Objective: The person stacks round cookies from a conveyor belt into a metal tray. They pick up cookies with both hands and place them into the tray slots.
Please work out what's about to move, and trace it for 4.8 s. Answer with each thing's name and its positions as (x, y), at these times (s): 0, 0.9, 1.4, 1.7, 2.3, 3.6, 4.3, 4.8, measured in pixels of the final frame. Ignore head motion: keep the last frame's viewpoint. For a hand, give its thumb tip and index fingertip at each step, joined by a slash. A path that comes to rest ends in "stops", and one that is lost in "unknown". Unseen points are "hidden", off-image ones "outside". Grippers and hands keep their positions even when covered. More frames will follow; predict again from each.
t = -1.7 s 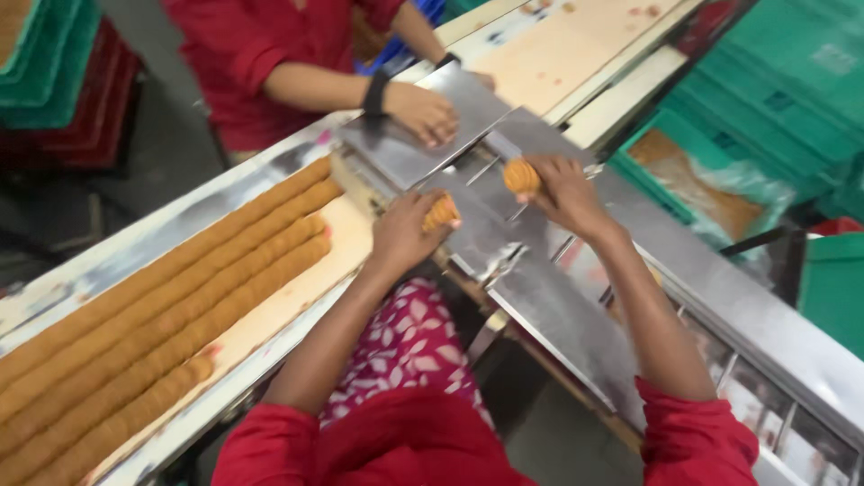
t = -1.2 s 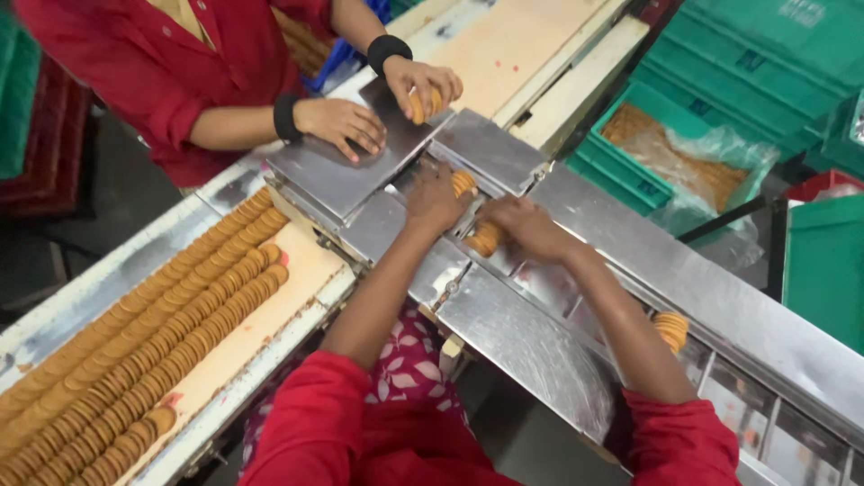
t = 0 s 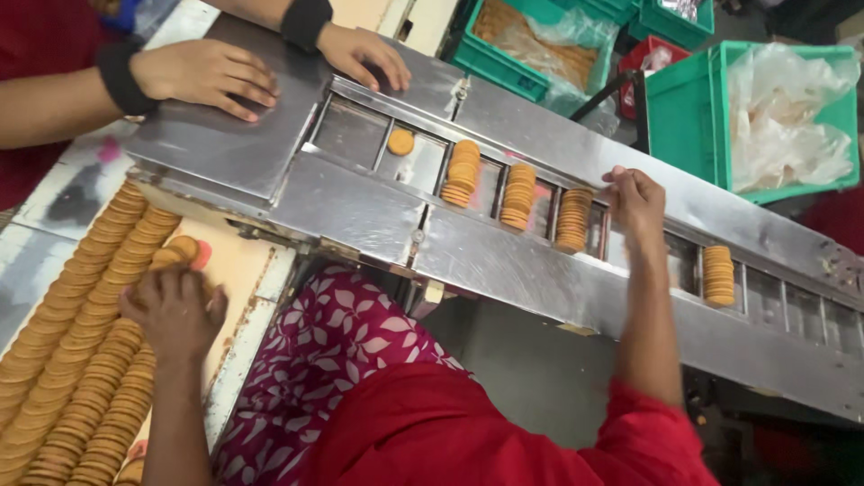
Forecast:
stack of round cookies: (186, 290) (184, 304) (189, 311) (203, 287) (191, 303) (229, 298) (442, 122) (471, 154)
stack of round cookies: hidden hidden hidden hidden hidden (387, 302) (522, 182) (572, 207)
left hand: (217, 291)/(198, 281) (208, 301)/(190, 283) (208, 308)/(187, 294) (218, 292)/(200, 279) (208, 313)/(183, 287) (264, 300)/(222, 271) (454, 128)/(415, 105) (348, 248)/(327, 216)
right hand: (614, 169)/(601, 180) (583, 208)/(578, 192) (618, 184)/(604, 167) (681, 221)/(674, 210) (284, 306)/(261, 267) (385, 338)/(369, 286) (571, 169)/(542, 143) (652, 237)/(649, 214)

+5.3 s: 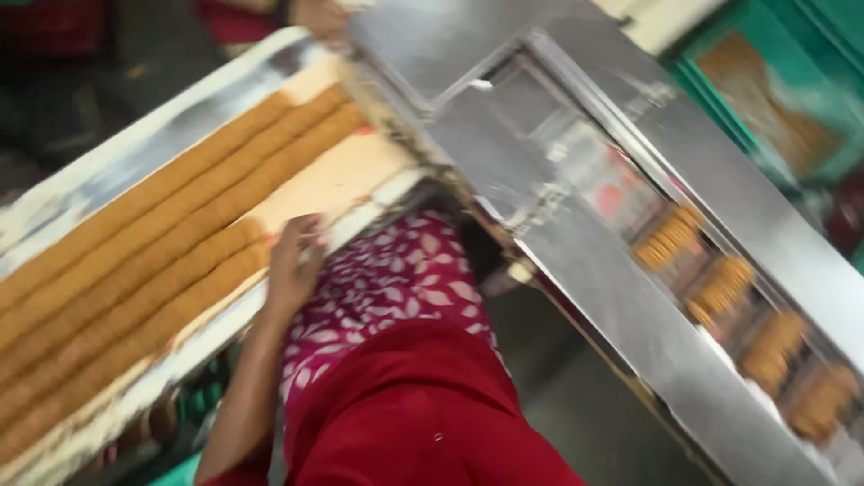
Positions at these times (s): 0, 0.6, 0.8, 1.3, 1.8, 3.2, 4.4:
stack of round cookies: hidden (250, 176) (250, 176) (247, 193) (260, 188) (598, 152) hidden
stack of round cookies: hidden (319, 137) (302, 143) (295, 169) (308, 172) (633, 216) hidden
single round cookie: hidden (295, 206) (295, 206) (295, 206) (295, 206) (295, 206) (327, 172)
left hand: (328, 239)/(323, 217) (242, 210)/(226, 185) (235, 214)/(211, 186) (284, 210)/(256, 183) (294, 200)/(278, 168) (483, 239)/(488, 199) (316, 212)/(311, 197)

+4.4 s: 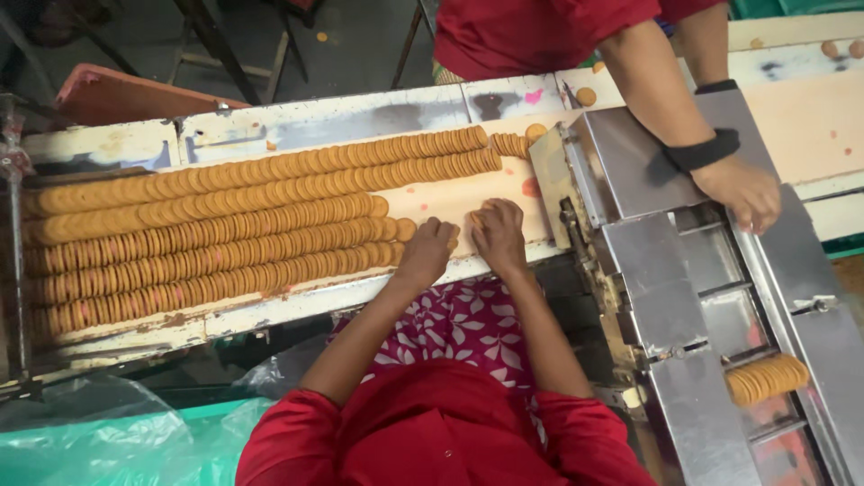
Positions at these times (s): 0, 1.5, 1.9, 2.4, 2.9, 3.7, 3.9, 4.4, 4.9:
stack of round cookies: (324, 265) (344, 266) (364, 284) (383, 272) (647, 255) (784, 346) (784, 346) (784, 346) hidden
stack of round cookies: (378, 255) (391, 262) (412, 272) (425, 258) (745, 254) (806, 419) (806, 419) hidden hidden
stack of round cookies: hidden (334, 248) (334, 248) (334, 248) (334, 248) (334, 248) (334, 248) (301, 239) (357, 238)
stack of round cookies: hidden (394, 240) (394, 240) (394, 240) (394, 240) (394, 240) (394, 240) (361, 236) (411, 233)
left hand: (446, 248)/(449, 234) (356, 289)/(358, 252) (359, 298)/(357, 273) (402, 284)/(397, 251) (621, 269)/(630, 228) (668, 349)/(681, 302) (549, 361)/(571, 325) (294, 266)/(281, 232) (386, 255)/(369, 219)
right hand: (473, 229)/(476, 212) (407, 277)/(407, 248) (424, 289)/(419, 253) (423, 277)/(420, 242) (723, 268)/(756, 231) (812, 328)/(833, 297) (583, 258)/(583, 224) (385, 249)/(392, 208) (432, 243)/(434, 211)

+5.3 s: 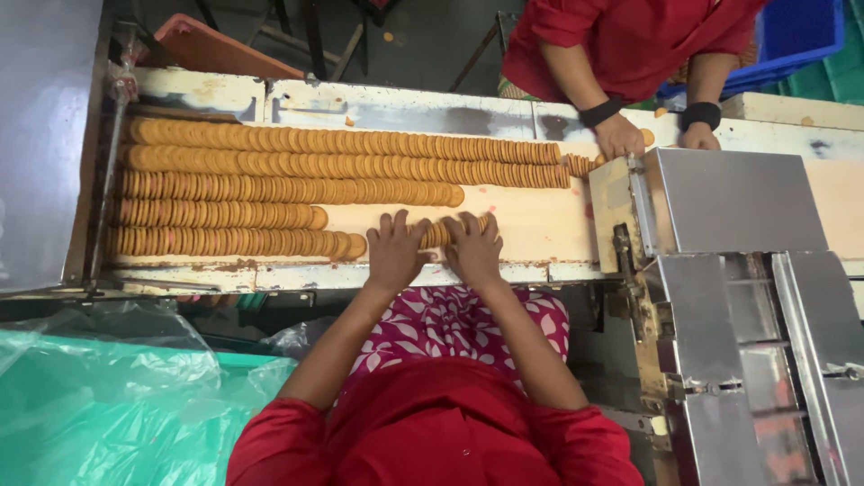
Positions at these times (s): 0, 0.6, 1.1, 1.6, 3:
stack of round cookies: (416, 236) (444, 223) (799, 327) (806, 345) hidden
stack of round cookies: (462, 229) (504, 223) (842, 392) (848, 428) hidden
left hand: (430, 258)/(426, 222) (456, 242)/(452, 207) (782, 340)/(803, 305) (769, 370)/(781, 320) (357, 212)/(357, 181)
right hand: (445, 251)/(445, 218) (488, 234)/(501, 200) (788, 386)/(824, 357) (843, 426)/(859, 382) (439, 223)/(438, 185)

